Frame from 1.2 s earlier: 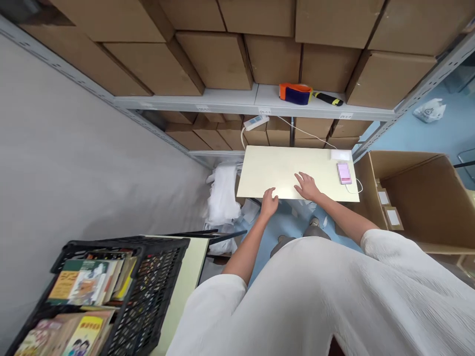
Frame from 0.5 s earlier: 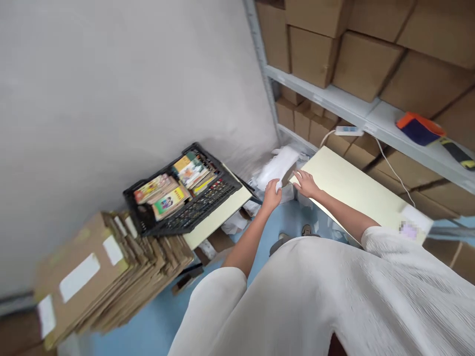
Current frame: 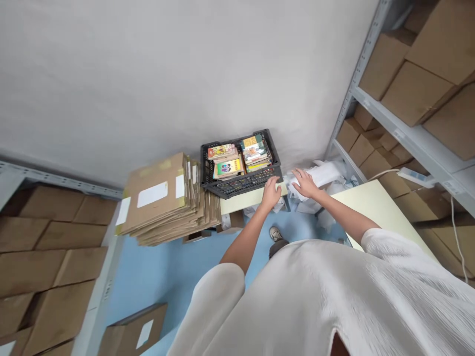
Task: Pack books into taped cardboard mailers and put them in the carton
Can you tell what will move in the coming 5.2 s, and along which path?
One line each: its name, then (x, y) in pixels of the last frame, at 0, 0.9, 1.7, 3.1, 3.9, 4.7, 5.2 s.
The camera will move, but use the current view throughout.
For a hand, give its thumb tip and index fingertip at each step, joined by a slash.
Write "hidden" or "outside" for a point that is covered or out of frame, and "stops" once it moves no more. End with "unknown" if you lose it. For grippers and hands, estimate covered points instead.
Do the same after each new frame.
yellow and green children's book: (228, 168) (227, 170) (226, 170) (327, 179) (371, 222) stops
left hand: (279, 187)/(281, 178) (228, 177)/(230, 169) (225, 178)/(228, 174) (321, 176)/(322, 178) (368, 213)/(366, 217) (355, 217)/(359, 221) (361, 220)/(367, 222)
right hand: (293, 183)/(292, 171) (237, 173)/(234, 169) (238, 174)/(235, 172) (333, 186)/(331, 183) (378, 231)/(372, 230) (367, 237)/(369, 234) (361, 231)/(365, 229)

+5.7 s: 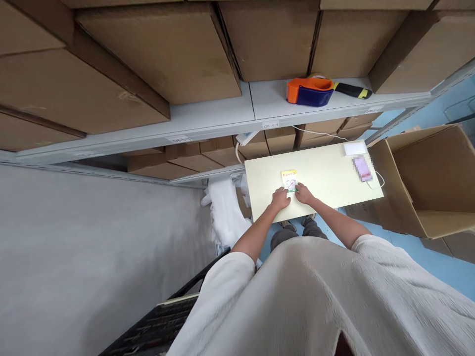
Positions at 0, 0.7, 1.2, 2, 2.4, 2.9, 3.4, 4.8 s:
yellow and green children's book: (289, 181) (287, 182) (287, 183) (289, 183) (290, 183) (289, 183) (294, 181) (264, 174)
right hand: (297, 192)/(294, 190) (296, 189)/(293, 184) (294, 189)/(294, 187) (296, 184)/(294, 187) (296, 193)/(294, 187) (297, 192)/(295, 186) (297, 187)/(296, 185) (277, 196)/(270, 184)

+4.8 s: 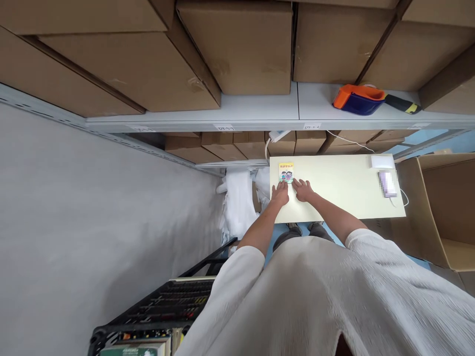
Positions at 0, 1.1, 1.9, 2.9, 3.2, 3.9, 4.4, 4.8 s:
black and yellow utility knife: (402, 104) (402, 104) (398, 104) (390, 164) (374, 187) (377, 186) (378, 195) (378, 195)
left hand: (286, 195)/(288, 182) (279, 188)/(282, 175) (325, 183)/(325, 170) (347, 192)/(346, 184) (345, 196)/(344, 190) (338, 197)/(338, 191) (327, 191)/(328, 185) (313, 188)/(315, 183)
right hand: (295, 197)/(290, 184) (294, 193)/(291, 176) (398, 119)/(397, 112) (388, 172)/(389, 167) (375, 195)/(373, 190) (375, 189)/(371, 185) (374, 132)/(375, 114) (364, 110)/(363, 97)

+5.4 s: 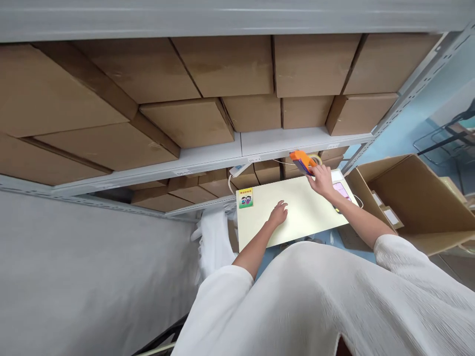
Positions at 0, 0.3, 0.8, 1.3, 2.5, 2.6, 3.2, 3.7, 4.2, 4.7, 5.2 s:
orange and blue tape dispenser: (304, 162) (318, 191) (321, 202) (323, 200) (325, 204) stops
white foam wrap sheet: (215, 241) (215, 241) (215, 241) (215, 241) (215, 241) (215, 241) (215, 241) (215, 241) (214, 245) (202, 249) (187, 239)
left hand: (285, 210)/(287, 205) (292, 212)/(295, 207) (301, 219)/(302, 214) (301, 215)/(302, 210) (233, 274)/(232, 263) (229, 278)/(228, 267) (215, 276)/(212, 268) (222, 266)/(221, 261) (228, 259)/(226, 255) (211, 255)/(210, 250) (179, 257)/(184, 249)
right hand: (308, 175)/(308, 172) (318, 199)/(319, 198) (322, 210)/(322, 208) (320, 207)/(323, 205) (245, 246)/(245, 243) (240, 250)/(239, 246) (221, 248)/(218, 247) (224, 246)/(223, 246) (226, 248)/(225, 248) (218, 244)/(209, 243) (201, 225)/(199, 224)

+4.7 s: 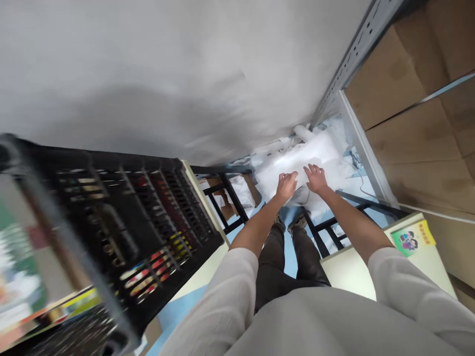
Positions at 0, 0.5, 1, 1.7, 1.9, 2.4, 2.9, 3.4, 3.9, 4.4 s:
yellow and green children's book: (413, 238) (413, 238) (413, 238) (413, 238) (413, 238) (413, 238) (413, 238) (407, 239) (405, 237) (413, 255)
white foam wrap sheet: (298, 166) (334, 174) (413, 264) (370, 271) (369, 271) (363, 265) (362, 262) stops
left hand: (295, 182)/(299, 176) (315, 183)/(323, 179) (384, 273)/(391, 274) (366, 289)/(369, 280) (360, 292)/(367, 279) (351, 287)/(353, 276) (367, 271)/(372, 261) (381, 246)/(387, 234) (383, 238)/(391, 230) (392, 250)/(401, 240)
right hand: (307, 182)/(304, 167) (363, 191)/(356, 179) (430, 330)/(428, 298) (373, 321)/(382, 301) (378, 322)/(383, 305) (372, 320)/(374, 302) (389, 310)/(387, 291) (389, 263)/(387, 249) (382, 254)/(383, 241) (403, 269)/(402, 258)

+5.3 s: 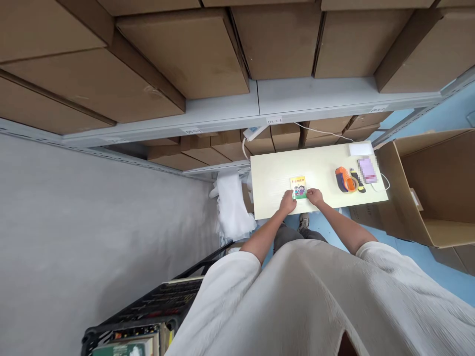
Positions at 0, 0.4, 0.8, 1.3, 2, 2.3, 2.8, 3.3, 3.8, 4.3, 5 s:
yellow and green children's book: (298, 188) (299, 187) (299, 187) (297, 188) (299, 183) (298, 185) (292, 183) (284, 183) (282, 186) (288, 185) (296, 184)
left hand: (293, 200)/(294, 190) (295, 202)/(295, 192) (295, 202)/(296, 193) (294, 201)/(296, 195) (296, 196)/(300, 189) (299, 192)/(300, 190) (294, 192)/(295, 189) (279, 191)/(281, 188) (276, 196)/(276, 188) (284, 198)/(287, 191) (296, 191)/(300, 185)
right hand: (308, 194)/(305, 193) (316, 192)/(318, 188) (312, 192)/(314, 187) (301, 195)/(299, 191) (303, 197)/(300, 193) (305, 188)/(304, 188) (299, 180)/(295, 188) (287, 191)/(285, 191) (289, 194)/(286, 192) (294, 193)/(294, 189) (339, 183)/(337, 179)

